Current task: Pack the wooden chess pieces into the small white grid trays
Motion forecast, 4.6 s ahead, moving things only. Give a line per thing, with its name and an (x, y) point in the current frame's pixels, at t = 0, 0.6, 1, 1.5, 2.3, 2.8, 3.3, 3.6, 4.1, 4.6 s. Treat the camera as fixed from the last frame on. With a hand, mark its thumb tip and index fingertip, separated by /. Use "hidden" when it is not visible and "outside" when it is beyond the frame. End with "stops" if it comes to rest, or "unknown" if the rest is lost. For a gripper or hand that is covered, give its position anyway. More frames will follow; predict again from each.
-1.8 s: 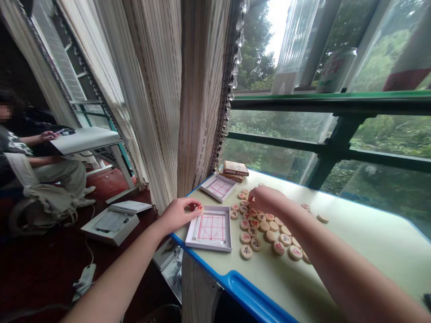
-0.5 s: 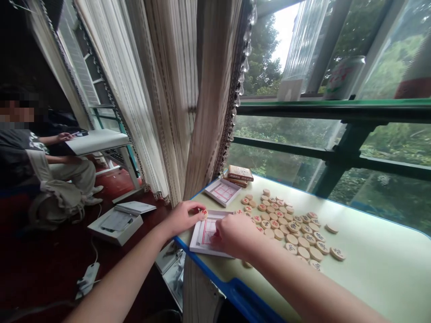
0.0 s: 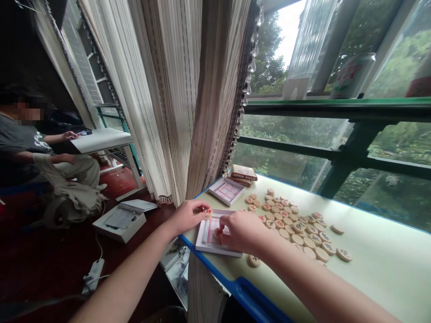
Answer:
round wooden chess piece with red 相 character: (218, 234) (210, 228) (209, 227) (206, 222) (204, 223) (207, 225) stops
right hand: (222, 233)/(224, 231) (221, 232)/(218, 231) (215, 231)/(214, 230) (216, 234)/(204, 225) (218, 233)/(203, 226) (228, 220)/(222, 223) (260, 209)/(249, 203) (257, 210)/(251, 207) (250, 201)/(253, 200) (253, 208)/(252, 203)

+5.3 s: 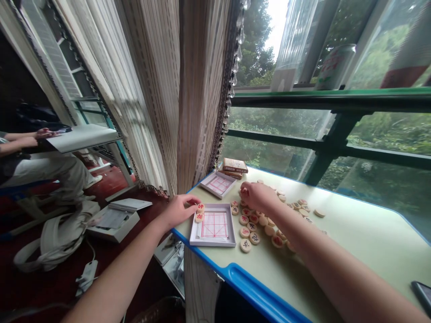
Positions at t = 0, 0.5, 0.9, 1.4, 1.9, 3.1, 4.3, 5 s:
round wooden chess piece: (241, 193) (202, 215) (205, 203) (234, 192) (242, 191) hidden hidden hidden
right hand: (243, 193)/(244, 192) (202, 218)/(206, 217) (204, 202)/(205, 199) (233, 192)/(231, 191) (246, 196)/(246, 199) (251, 212)/(243, 207) (248, 198)/(245, 197) (247, 198)/(245, 197)

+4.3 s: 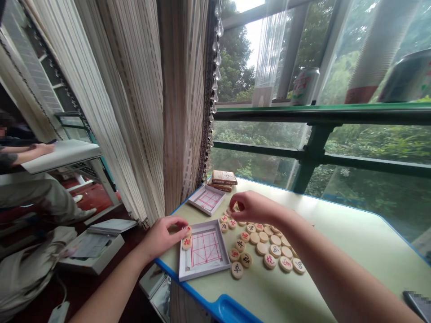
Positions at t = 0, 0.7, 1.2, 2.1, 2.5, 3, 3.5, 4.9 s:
round wooden chess piece: (230, 212) (231, 212) (224, 227) (259, 243) hidden hidden hidden hidden
left hand: (188, 230)/(188, 228) (183, 231)/(188, 228) (179, 240)/(192, 229) (187, 232)/(190, 229) (186, 232)/(190, 229) (185, 230)/(187, 227) stops
right hand: (235, 216)/(233, 214) (234, 215)/(233, 213) (220, 233)/(218, 231) (264, 262)/(261, 254) (267, 245)/(264, 239) (265, 250)/(269, 252) (264, 245)/(268, 258) (258, 239)/(260, 247)

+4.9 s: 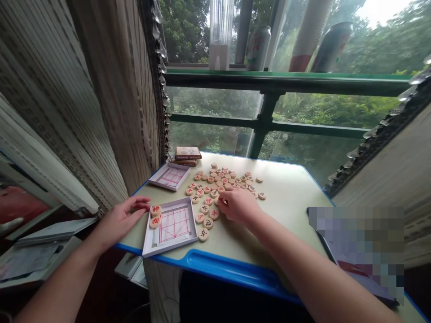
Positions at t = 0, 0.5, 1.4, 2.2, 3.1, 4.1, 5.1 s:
right hand: (221, 199)/(222, 205) (221, 195)/(223, 201) (217, 197)/(222, 206) (224, 194)/(229, 199) (232, 189)/(231, 191) (232, 194)/(233, 196) (235, 200)/(231, 198)

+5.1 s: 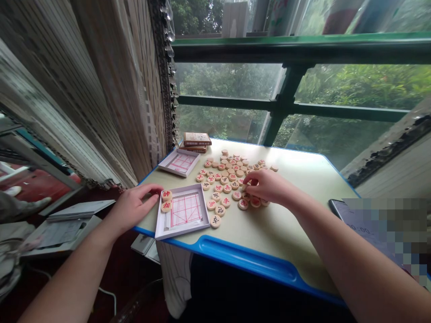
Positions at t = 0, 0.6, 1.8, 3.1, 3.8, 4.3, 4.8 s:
round wooden chess piece: (246, 186) (242, 193) (248, 201) stops
right hand: (249, 188)/(244, 186) (242, 191)/(240, 191) (258, 197)/(262, 197) (259, 187)/(256, 184) (265, 193)/(266, 190) (261, 186)/(260, 186) (255, 188)/(256, 185)

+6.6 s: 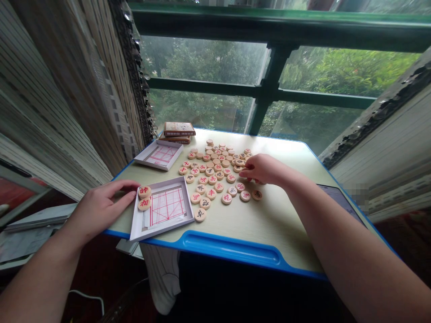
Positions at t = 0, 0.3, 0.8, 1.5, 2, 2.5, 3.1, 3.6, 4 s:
right hand: (241, 174)/(248, 178) (244, 170)/(247, 180) (241, 175)/(242, 179) (248, 176)/(243, 175) (263, 176)/(264, 172) unknown

